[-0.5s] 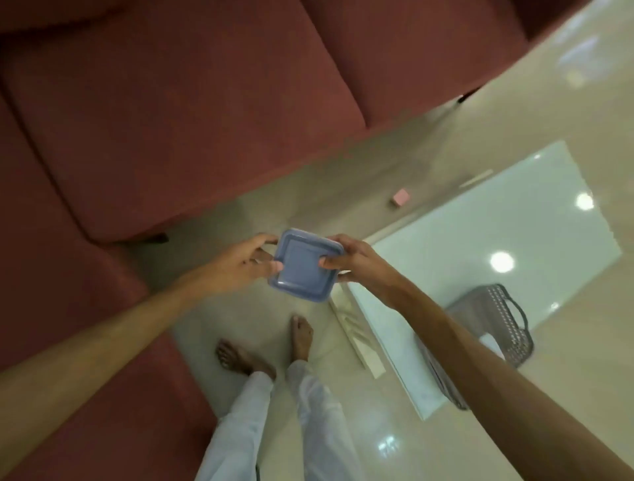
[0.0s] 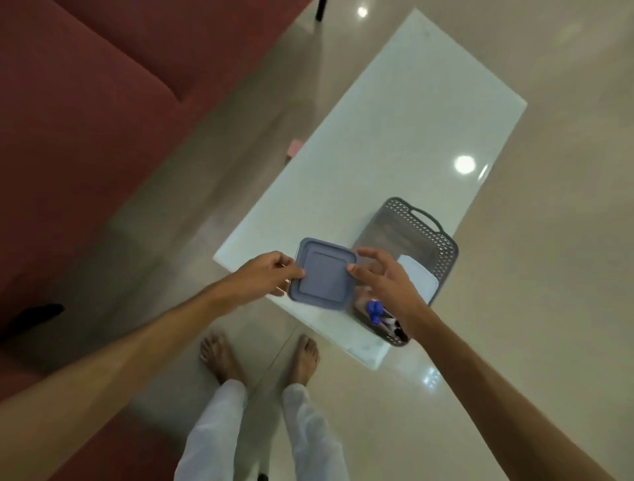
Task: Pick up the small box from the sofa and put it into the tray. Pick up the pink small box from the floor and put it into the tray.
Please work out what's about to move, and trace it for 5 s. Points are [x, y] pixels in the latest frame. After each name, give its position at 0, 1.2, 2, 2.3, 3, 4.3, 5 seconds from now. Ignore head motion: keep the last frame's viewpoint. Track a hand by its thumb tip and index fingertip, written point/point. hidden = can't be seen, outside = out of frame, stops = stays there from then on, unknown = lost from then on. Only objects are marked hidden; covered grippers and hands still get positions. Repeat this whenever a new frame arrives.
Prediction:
blue square lidded box: [324, 273] [425, 249] [420, 247] stops
small pink box: [294, 149] [294, 149] [294, 149] [294, 149] [294, 149] [261, 181] [250, 181]
left hand: [308, 265]/[301, 270] [414, 244]/[404, 236] [380, 247]/[383, 241] [376, 247]/[380, 242] [221, 171]/[218, 165] [215, 158]/[219, 153] [201, 159]/[206, 157]
right hand: [361, 267]/[364, 255] [417, 301]/[417, 281] [413, 296]/[413, 279] [406, 293]/[408, 276] [269, 161]/[267, 157] [255, 182]/[267, 171] [244, 168]/[253, 157]

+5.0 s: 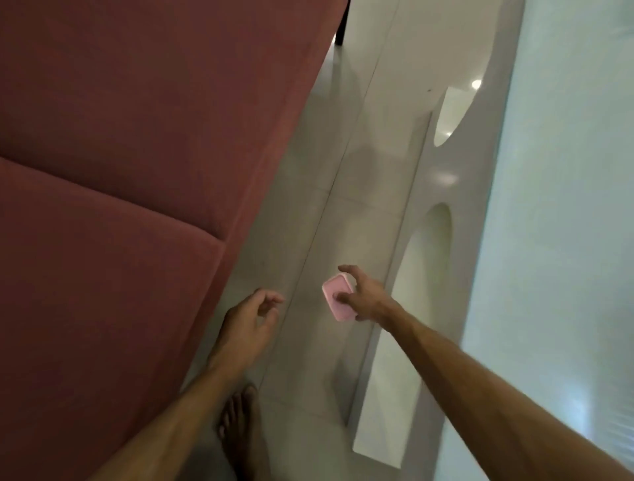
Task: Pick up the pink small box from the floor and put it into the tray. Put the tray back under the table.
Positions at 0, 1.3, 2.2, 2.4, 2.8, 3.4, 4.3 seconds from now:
small pink box: [340, 298] [619, 433] outside stops
left hand: [277, 312]/[283, 305] outside outside outside outside outside outside
right hand: [340, 293]/[343, 267] outside outside outside outside outside outside

